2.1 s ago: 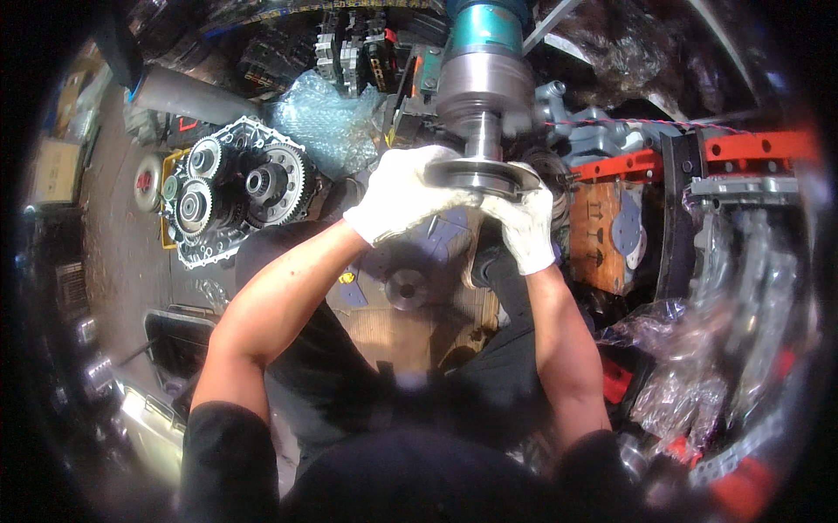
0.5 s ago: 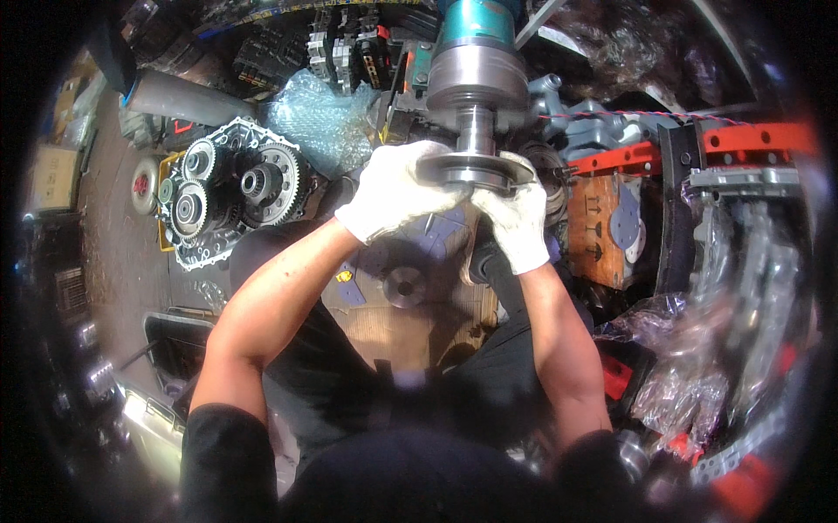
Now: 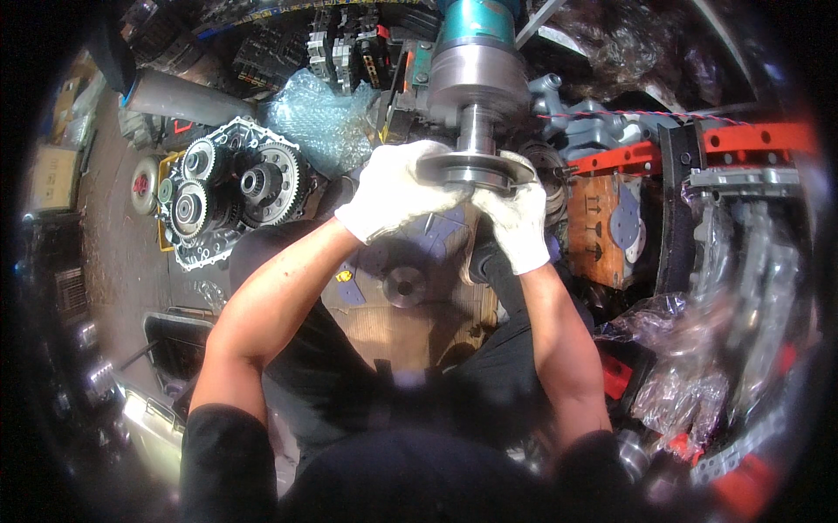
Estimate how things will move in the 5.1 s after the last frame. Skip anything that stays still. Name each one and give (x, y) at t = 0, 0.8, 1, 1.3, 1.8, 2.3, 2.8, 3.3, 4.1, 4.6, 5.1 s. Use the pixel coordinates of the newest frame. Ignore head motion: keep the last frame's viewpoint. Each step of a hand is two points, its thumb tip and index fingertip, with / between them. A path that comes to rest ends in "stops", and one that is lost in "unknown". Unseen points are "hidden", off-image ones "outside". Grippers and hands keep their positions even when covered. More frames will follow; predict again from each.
purple sandpaper piece: hidden hidden (412, 155) (399, 157) (385, 172) (399, 203) (374, 147) hidden hidden hidden hidden
left hand: (465, 194)/(452, 160) (463, 194)/(452, 158) (444, 194)/(441, 156) (385, 152)/(394, 135) (358, 163)/(376, 144) (364, 196)/(408, 158) (357, 151)/(364, 138) (422, 174)/(445, 158) (430, 212)/(450, 158) (434, 219)/(444, 153) (435, 205)/(451, 162)
right hand: (470, 193)/(491, 154) (475, 198)/(488, 153) (476, 198)/(488, 153) (477, 206)/(481, 163) (470, 231)/(466, 215) (412, 225)/(406, 210) (431, 228)/(436, 203) (489, 226)/(501, 155) (485, 205)/(483, 152) (483, 207)/(473, 166) (483, 206)/(474, 166)

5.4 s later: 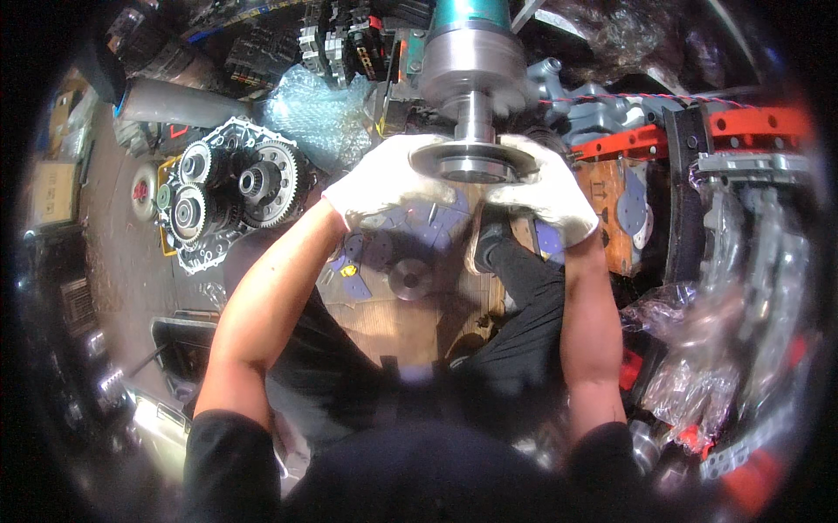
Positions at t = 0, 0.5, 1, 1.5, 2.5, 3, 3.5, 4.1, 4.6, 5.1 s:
left hand: (452, 204)/(464, 153) (457, 195)/(459, 153) (457, 188)/(450, 148) stops
right hand: (495, 195)/(490, 143) (487, 198)/(476, 154) (469, 196)/(476, 158) unknown

